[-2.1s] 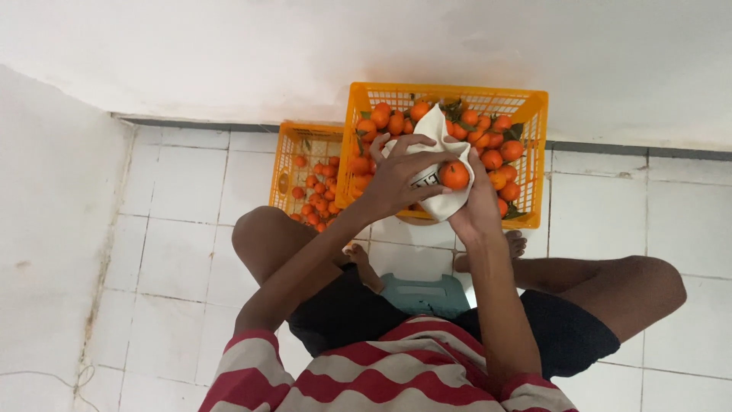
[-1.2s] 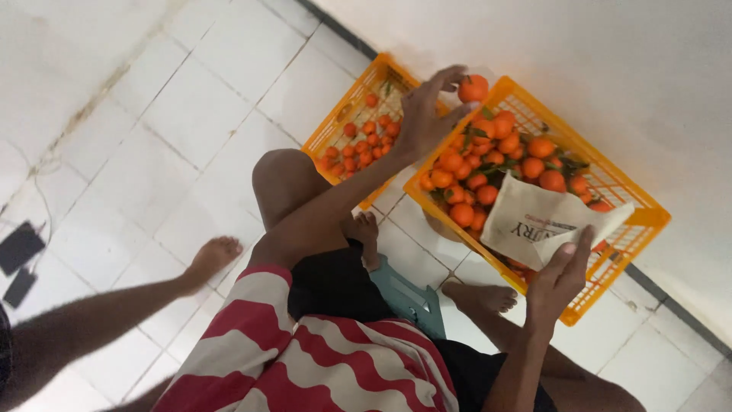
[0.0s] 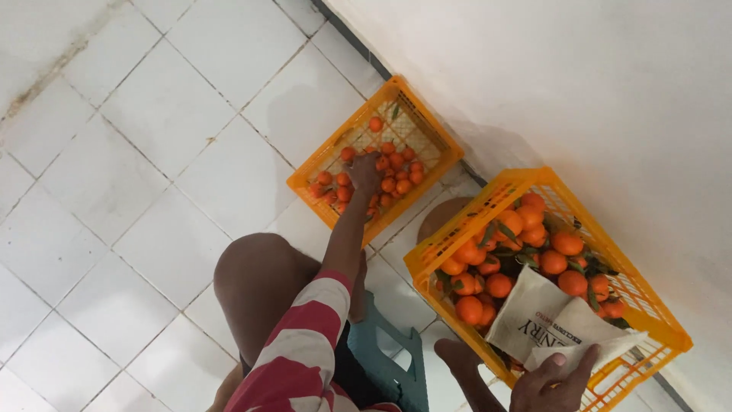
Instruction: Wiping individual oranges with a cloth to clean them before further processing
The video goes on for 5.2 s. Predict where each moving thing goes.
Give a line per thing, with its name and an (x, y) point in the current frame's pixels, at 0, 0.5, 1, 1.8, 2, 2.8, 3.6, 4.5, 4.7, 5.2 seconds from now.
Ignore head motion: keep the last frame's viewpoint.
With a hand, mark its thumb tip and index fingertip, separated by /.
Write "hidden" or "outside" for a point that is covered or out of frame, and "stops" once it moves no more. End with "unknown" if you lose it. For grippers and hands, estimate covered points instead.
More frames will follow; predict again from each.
white cloth with printed lettering: (552, 326) (561, 335) outside outside outside outside outside outside outside outside
large orange: (573, 283) (573, 283) (573, 283) (573, 283) (573, 283) (538, 334) outside outside outside outside
left hand: (383, 172)/(380, 157) (379, 149)/(379, 129) (476, 223)/(495, 201) (525, 293)/(538, 288) (522, 313)/(543, 302) (512, 311)/(541, 302) (583, 367)/(596, 331) (520, 306)/(556, 320) (522, 315)/(547, 317) (530, 246)/(555, 238)
right hand: (564, 357)/(599, 351) (555, 349)/(610, 356) outside outside outside outside outside outside outside outside

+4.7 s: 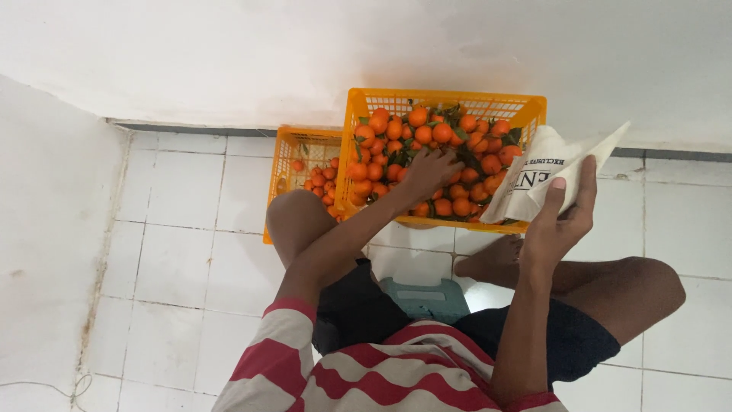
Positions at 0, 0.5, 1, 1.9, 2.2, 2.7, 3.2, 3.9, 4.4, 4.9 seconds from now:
white cloth with printed lettering: (543, 175) (540, 172) (543, 173) (533, 173) (483, 163) (450, 152) (439, 159) (451, 162) (454, 155) (452, 150)
orange with thin stem: (395, 128) (394, 128) (393, 129) (399, 144) (428, 140) (448, 158) (439, 151) (445, 158) (457, 173) (460, 169)
left hand: (447, 178)/(460, 164) (394, 130)/(399, 112) (386, 142)/(394, 122) (409, 153)/(398, 131) (434, 162)/(428, 123) (447, 172)/(447, 139) (437, 164)/(433, 133) (443, 174)/(443, 139) (448, 188)/(454, 157) (452, 181)/(457, 148)
right hand: (565, 181)/(596, 157) (557, 178)/(587, 157) (559, 182)/(591, 157) (546, 182)/(570, 156) (510, 180)/(515, 143) (462, 173)/(470, 140) (436, 177)/(453, 138) (464, 175)/(462, 142) (477, 168)/(483, 140) (491, 158)/(460, 147)

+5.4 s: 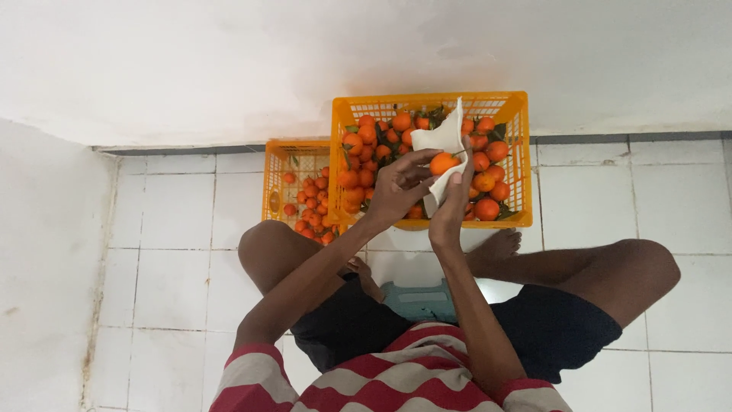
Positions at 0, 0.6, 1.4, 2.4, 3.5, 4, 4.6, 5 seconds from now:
white cloth with printed lettering: (446, 149) (433, 152) (434, 156) (418, 156) (428, 150) (425, 153) (416, 147) (418, 150)
orange with thin stem: (444, 164) (438, 165) (444, 177) (440, 174) (439, 159) (433, 165) (423, 151) (425, 156)
left hand: (439, 179)/(439, 151) (436, 180)/(434, 150) (448, 194)/(442, 160) (440, 188)/(433, 155) (435, 175)/(429, 146) (431, 179)/(427, 150) (422, 166)/(417, 139) (425, 172)/(418, 143)
right hand: (463, 164)/(467, 134) (457, 166)/(463, 142) (467, 175)/(469, 150) (464, 158)/(429, 153) (468, 153)/(437, 141) (458, 157)/(442, 146) (441, 155)/(440, 131) (440, 155)/(438, 132)

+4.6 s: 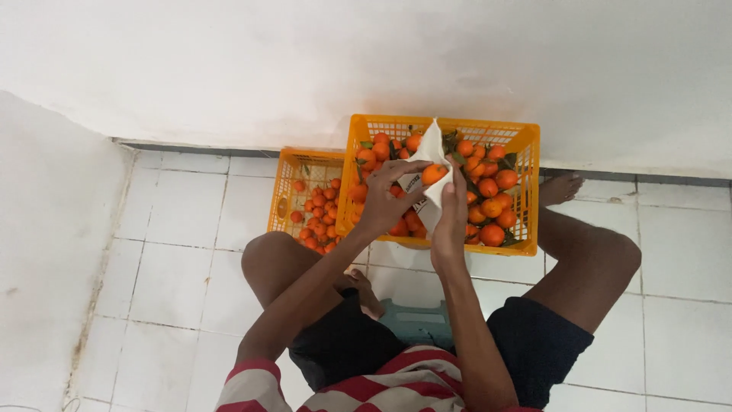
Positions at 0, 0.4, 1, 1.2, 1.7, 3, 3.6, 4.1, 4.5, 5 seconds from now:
white cloth with printed lettering: (428, 169) (429, 172) (429, 169) (432, 172) (434, 171) (431, 175) (427, 182) (435, 178) (444, 169) (441, 166)
orange with thin stem: (433, 174) (435, 179) (439, 175) (448, 194) (445, 193) (433, 179) (428, 177) (434, 185) (447, 181) (452, 195)
left hand: (431, 188)/(429, 162) (434, 194)/(429, 165) (437, 193)/(436, 164) (446, 203)/(446, 174) (441, 205)/(444, 176) (435, 204)/(429, 166) (435, 186)/(430, 164) (441, 194)/(435, 168) (445, 193)/(440, 164) (452, 207)/(452, 176)
right hand: (452, 180)/(451, 156) (450, 180)/(449, 157) (453, 178)/(460, 159) (475, 171)/(449, 161) (473, 175)/(456, 156) (423, 202)/(451, 167) (445, 212)/(448, 182) (453, 214)/(452, 180) (472, 193)/(462, 172) (477, 184)/(469, 163)

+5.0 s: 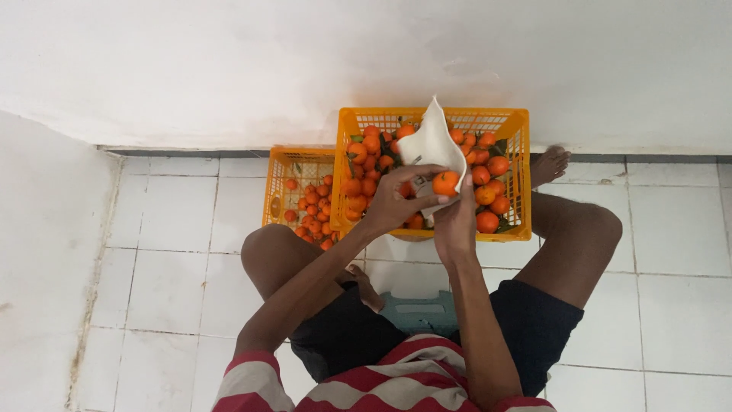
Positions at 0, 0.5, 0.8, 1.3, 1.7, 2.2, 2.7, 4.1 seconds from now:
white cloth with printed lettering: (433, 154) (441, 166) (437, 166) (451, 164) (458, 162) (454, 165) (445, 170) (443, 175)
orange with thin stem: (446, 183) (450, 193) (450, 179) (454, 184) (461, 196) (456, 194) (450, 180) (441, 170)
left hand: (447, 195)/(445, 164) (446, 206)/(446, 172) (446, 193)/(446, 162) (450, 197)/(451, 167) (454, 207)/(456, 179) (454, 205)/(456, 177) (448, 196)/(446, 165) (432, 171)/(444, 155)
right hand: (471, 170)/(462, 150) (486, 174)/(475, 154) (477, 175)/(445, 162) (483, 174)/(457, 164) (492, 179)/(471, 169) (484, 182)/(484, 167) (473, 182)/(475, 164) (467, 186)/(466, 161)

